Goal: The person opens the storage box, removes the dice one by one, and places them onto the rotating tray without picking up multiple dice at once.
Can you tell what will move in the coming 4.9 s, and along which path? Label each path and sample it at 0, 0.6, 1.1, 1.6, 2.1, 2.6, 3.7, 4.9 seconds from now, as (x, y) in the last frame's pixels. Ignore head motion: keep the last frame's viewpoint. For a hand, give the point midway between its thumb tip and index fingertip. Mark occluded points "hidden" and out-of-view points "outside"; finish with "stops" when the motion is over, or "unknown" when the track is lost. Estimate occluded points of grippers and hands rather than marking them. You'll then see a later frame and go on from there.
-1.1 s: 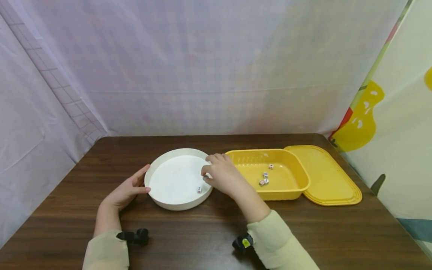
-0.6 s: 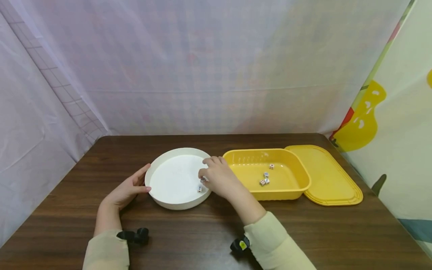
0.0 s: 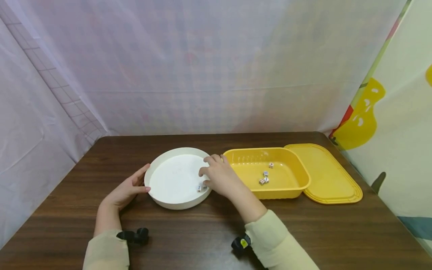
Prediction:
right hand: (209, 179) (211, 179) (218, 177) (227, 175) (241, 171) (251, 166) (261, 174) (266, 181)

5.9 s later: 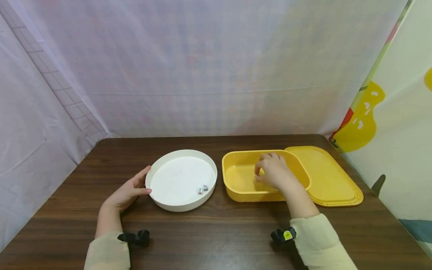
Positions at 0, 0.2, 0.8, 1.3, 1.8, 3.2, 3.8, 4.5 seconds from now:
small white die: (257, 177) (255, 176) (244, 175) (235, 175) (223, 178) (209, 178) (212, 180) (212, 181)
right hand: (261, 177) (259, 176) (248, 175) (239, 176) (229, 179) (215, 178) (214, 177) (219, 176)

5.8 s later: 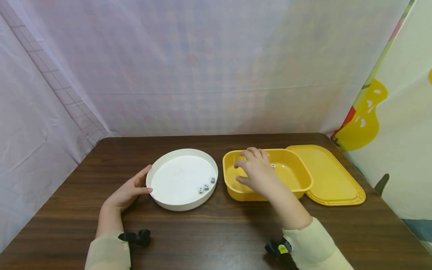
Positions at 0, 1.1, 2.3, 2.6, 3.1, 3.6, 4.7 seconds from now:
small white die: (268, 181) (268, 181) (268, 182) (268, 182) (267, 181) (264, 178) (253, 174)
right hand: (241, 172) (264, 167) (271, 179) (273, 180) (274, 181) (270, 177) (259, 174)

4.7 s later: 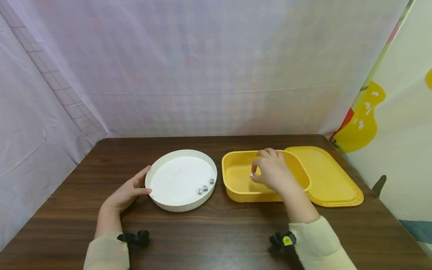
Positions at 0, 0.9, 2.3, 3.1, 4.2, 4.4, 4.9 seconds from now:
small white die: (252, 175) (238, 176) (203, 185) (190, 193) (191, 198) stops
right hand: (258, 175) (243, 177) (210, 185) (198, 191) (205, 185) (207, 184) (218, 182)

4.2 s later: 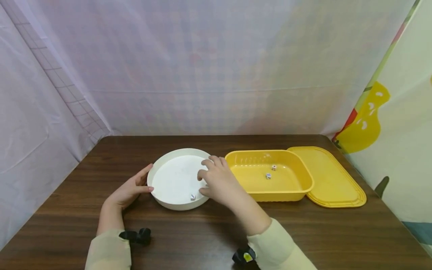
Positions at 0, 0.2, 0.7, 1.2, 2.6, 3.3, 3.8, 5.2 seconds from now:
right hand: (207, 184) (209, 183) (219, 181) (231, 180) (256, 170) (266, 170) (271, 172) (266, 170)

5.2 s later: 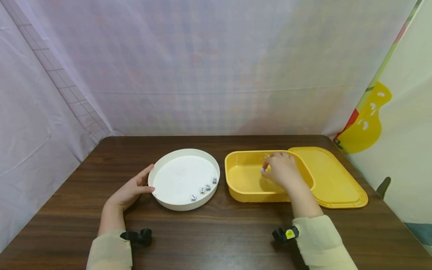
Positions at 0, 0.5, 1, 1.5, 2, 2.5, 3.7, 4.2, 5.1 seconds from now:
small white die: (263, 171) (254, 168) (238, 170) (226, 174) (215, 180) (204, 182) (194, 192) stops
right hand: (267, 171) (259, 168) (244, 170) (232, 173) (221, 179) (211, 181) (201, 183) (211, 181) (232, 173)

